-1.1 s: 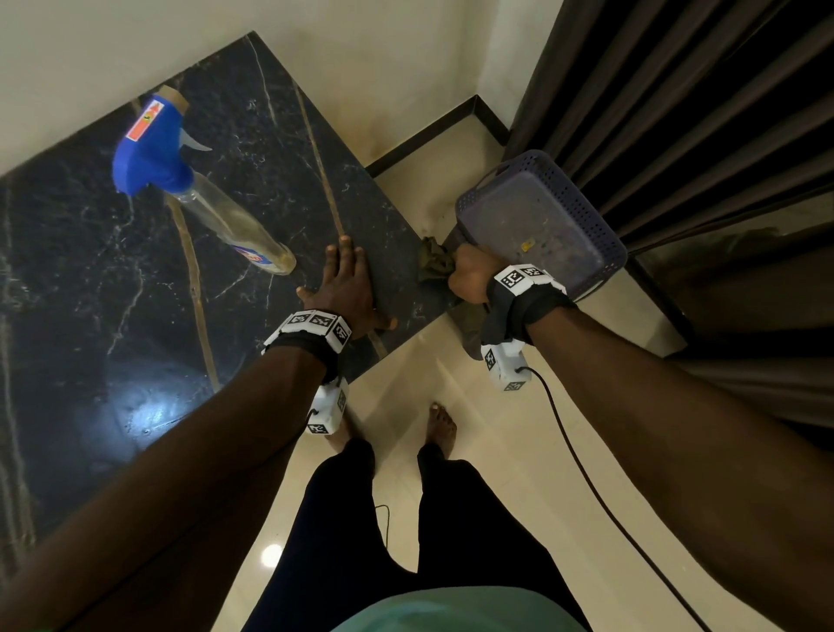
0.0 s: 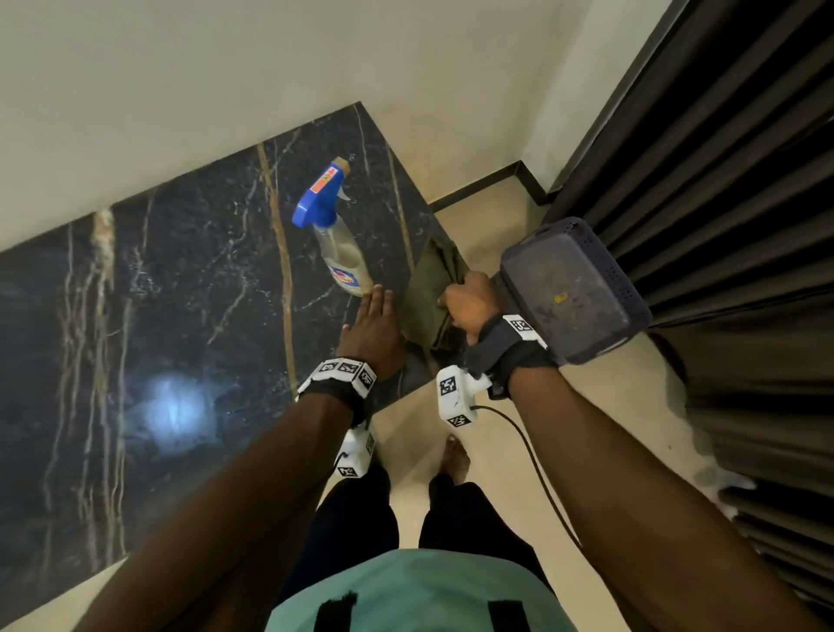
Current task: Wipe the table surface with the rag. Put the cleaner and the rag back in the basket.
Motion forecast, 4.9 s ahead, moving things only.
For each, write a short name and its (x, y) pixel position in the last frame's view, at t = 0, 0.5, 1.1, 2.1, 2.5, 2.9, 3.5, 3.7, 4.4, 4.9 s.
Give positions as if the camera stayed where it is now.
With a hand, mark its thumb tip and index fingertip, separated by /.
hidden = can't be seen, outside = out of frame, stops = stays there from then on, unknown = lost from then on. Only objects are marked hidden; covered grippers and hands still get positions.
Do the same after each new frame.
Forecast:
clear spray bottle with blue trigger head: (334, 238) (334, 238) (334, 238) (536, 210) (566, 231) (569, 230) (557, 244) (554, 247) (559, 241) (559, 241)
olive green rag: (431, 300) (431, 318) (444, 302) (444, 302) (444, 302) (444, 302) (444, 302) (444, 302) (431, 314) (468, 307)
left hand: (400, 336)/(386, 293) (398, 347)/(386, 306) (381, 354)/(372, 313) (474, 329)/(451, 272) (497, 333)/(456, 261) (496, 332)/(455, 262) (498, 330)/(454, 263) (500, 331)/(456, 263) (402, 318)/(396, 280) (432, 325)/(431, 285)
right hand: (442, 300)/(441, 297) (456, 321)/(456, 321) (367, 288)/(390, 258) (510, 216)/(523, 219) (552, 233)/(559, 240) (555, 229)/(560, 234) (541, 249)/(552, 247) (541, 267)/(554, 265) (436, 316)/(462, 293) (468, 306)/(476, 301)

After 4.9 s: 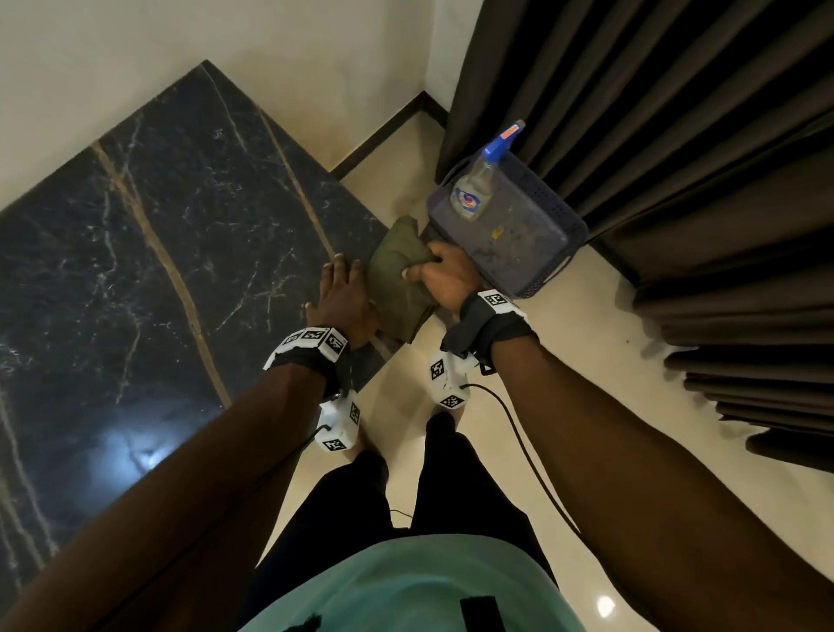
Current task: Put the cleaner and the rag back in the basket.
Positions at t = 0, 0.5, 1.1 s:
olive green rag: (399, 279) (525, 227) (512, 241)
left hand: (368, 308)/(355, 263) (451, 298)/(390, 237) (447, 300)/(386, 239)
right hand: (400, 276)/(408, 268) (522, 225)/(528, 218) (511, 242)/(521, 236)

